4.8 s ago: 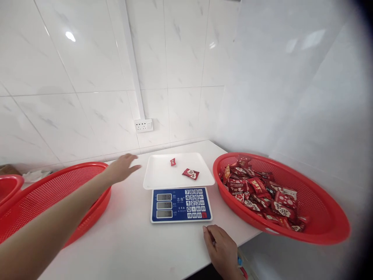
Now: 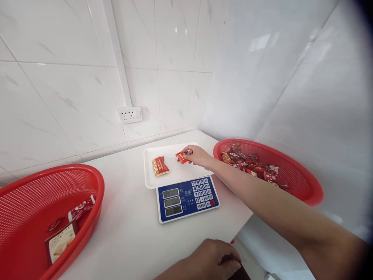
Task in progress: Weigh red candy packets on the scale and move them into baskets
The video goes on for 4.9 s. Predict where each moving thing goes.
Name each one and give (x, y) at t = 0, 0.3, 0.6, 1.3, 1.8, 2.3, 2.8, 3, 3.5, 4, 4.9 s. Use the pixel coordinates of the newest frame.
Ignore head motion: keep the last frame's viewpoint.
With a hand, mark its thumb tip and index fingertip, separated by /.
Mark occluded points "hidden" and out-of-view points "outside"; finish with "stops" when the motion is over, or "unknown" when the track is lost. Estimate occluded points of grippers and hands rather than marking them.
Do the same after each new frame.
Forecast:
dark red candy packet: (189, 152) (179, 154) (175, 152) (181, 153) stops
red and white candy packet: hidden hidden hidden hidden hidden (258, 171) (256, 163) (254, 159) (251, 170) (230, 151) (194, 161)
right hand: (183, 157)/(182, 155) (184, 159)/(181, 154) (178, 160)/(170, 158) (210, 153)/(207, 151) (257, 191)/(255, 186) (262, 173)/(257, 163) (260, 162)/(261, 155) (258, 160)/(260, 158) (254, 168)/(258, 171) (233, 150)/(234, 153) (249, 166)/(251, 168)

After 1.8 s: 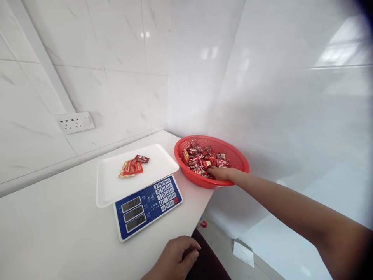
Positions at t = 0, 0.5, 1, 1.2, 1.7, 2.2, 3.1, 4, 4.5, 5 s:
red and white candy packet: hidden (210, 163) (208, 156) (206, 153) (205, 163) (185, 149) (156, 165) stops
gold and red snack packet: (185, 156) (185, 156) (185, 156) (185, 156) (185, 156) (185, 156) (185, 156) (189, 148) (187, 156) (189, 159)
right hand: (210, 180)/(208, 176) (211, 164)/(208, 157) (208, 155)/(210, 149) (207, 154)/(208, 151) (204, 161)/(208, 163) (186, 149)/(188, 151) (201, 160)/(203, 161) (198, 152)/(197, 153) (197, 163)/(192, 155) (199, 171)/(196, 168)

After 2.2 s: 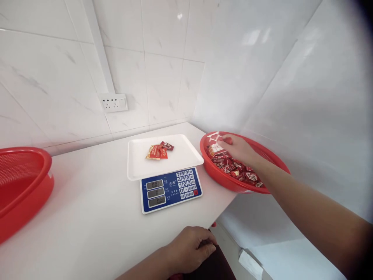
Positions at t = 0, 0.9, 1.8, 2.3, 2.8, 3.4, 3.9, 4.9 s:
red and white candy packet: (214, 143) (180, 153) stops
gold and red snack packet: (212, 150) (212, 150) (218, 143) (214, 151) (215, 154) hidden hidden hidden
right hand: (217, 142)/(218, 145) (231, 158)/(232, 160) (228, 149)/(227, 149) (225, 160)/(219, 150) (225, 168)/(222, 165) (287, 138)/(286, 122) unknown

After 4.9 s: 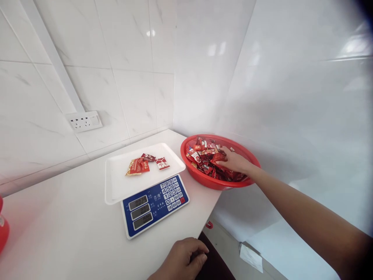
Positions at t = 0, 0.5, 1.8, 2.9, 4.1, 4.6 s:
small maroon candy packet: hidden hidden hidden hidden (166, 167) (133, 183)
right hand: (216, 161)/(219, 148) (218, 157)/(218, 150) (211, 151)/(209, 154) unknown

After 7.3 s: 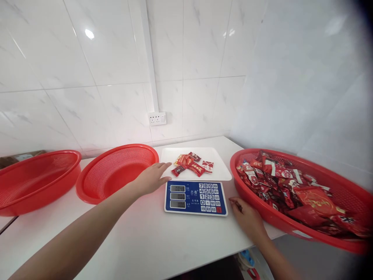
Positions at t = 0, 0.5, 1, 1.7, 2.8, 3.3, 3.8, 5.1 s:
red and gold snack packet: (182, 160) (182, 160) (182, 160) (187, 160) (133, 166) stops
dark red candy packet: (195, 156) (195, 156) (195, 156) (195, 156) (195, 156) (195, 156) (196, 157) (138, 167)
long red candy packet: (196, 168) (196, 168) (196, 168) (196, 168) (197, 165) (147, 152) (136, 174) (136, 174)
small maroon candy packet: (178, 170) (180, 167) (161, 158) (132, 182) stops
left hand: (171, 175)/(172, 163) (183, 170)/(183, 162) (163, 160)/(165, 154) (186, 166)/(194, 161) (201, 169)/(199, 162) (152, 158)/(152, 151) (205, 165)/(197, 149) (167, 170)/(166, 158)

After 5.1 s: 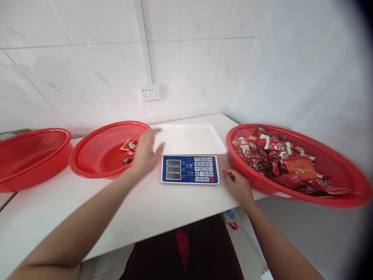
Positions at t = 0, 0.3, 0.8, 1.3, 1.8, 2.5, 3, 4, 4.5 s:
square red packet with gold print: hidden hidden (286, 151) (284, 131) (188, 130) stops
red packet with yellow logo: hidden hidden hidden hidden hidden hidden hidden (203, 129) (221, 139)
small red and silver candy: hidden hidden hidden hidden hidden hidden hidden (217, 115) (255, 112)
left hand: (162, 144)/(161, 132) (221, 229)/(226, 229) (201, 181)/(204, 183) (204, 184)/(206, 186) (204, 185)/(206, 187) (205, 187)/(207, 189) stops
right hand: (226, 174)/(222, 172) (225, 174)/(220, 172) (284, 154)/(280, 145) (286, 137)/(286, 134) (241, 151)/(242, 149) (262, 154)/(256, 151) (265, 156)/(257, 151) (210, 121)/(211, 114) (248, 118)/(247, 112)

